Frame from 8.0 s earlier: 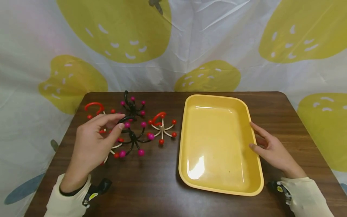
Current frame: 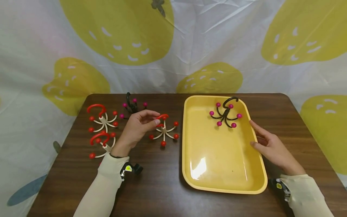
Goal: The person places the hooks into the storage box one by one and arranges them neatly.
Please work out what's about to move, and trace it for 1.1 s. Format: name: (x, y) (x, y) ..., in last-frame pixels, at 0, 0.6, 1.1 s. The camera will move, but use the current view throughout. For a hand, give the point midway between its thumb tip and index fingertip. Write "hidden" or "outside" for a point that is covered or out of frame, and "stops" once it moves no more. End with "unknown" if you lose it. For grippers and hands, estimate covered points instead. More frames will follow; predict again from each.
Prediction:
left hand: (163, 118) (165, 117) (166, 111)

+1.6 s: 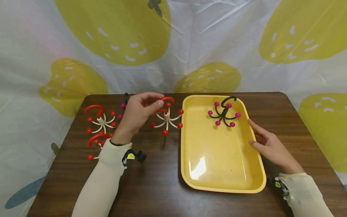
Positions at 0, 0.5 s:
red and cream hook with red ball tips: (167, 118) (177, 110)
left hand: (166, 101) (176, 91)

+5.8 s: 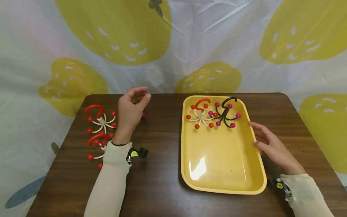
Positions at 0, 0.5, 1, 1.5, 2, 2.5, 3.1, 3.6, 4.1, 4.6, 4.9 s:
black hook with pink ball tips: (132, 109) (132, 109) (135, 109) (133, 110) (133, 110) (134, 111) (136, 111) (140, 111) (147, 110) (159, 112) (166, 114)
left hand: (152, 93) (137, 94) (132, 95) (132, 98) (132, 98) (131, 97) (132, 96) (135, 94) (141, 92) (152, 92) (160, 93)

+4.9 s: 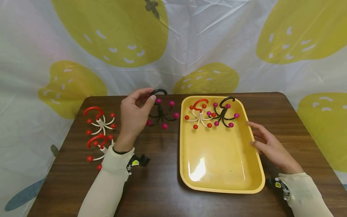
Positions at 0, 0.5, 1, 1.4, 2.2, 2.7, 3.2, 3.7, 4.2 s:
black hook with pink ball tips: (161, 113) (176, 119) (194, 124) (206, 127) (224, 132) (229, 134) stops
left hand: (158, 94) (174, 98) (195, 104) (208, 108) (227, 114) (233, 118) stops

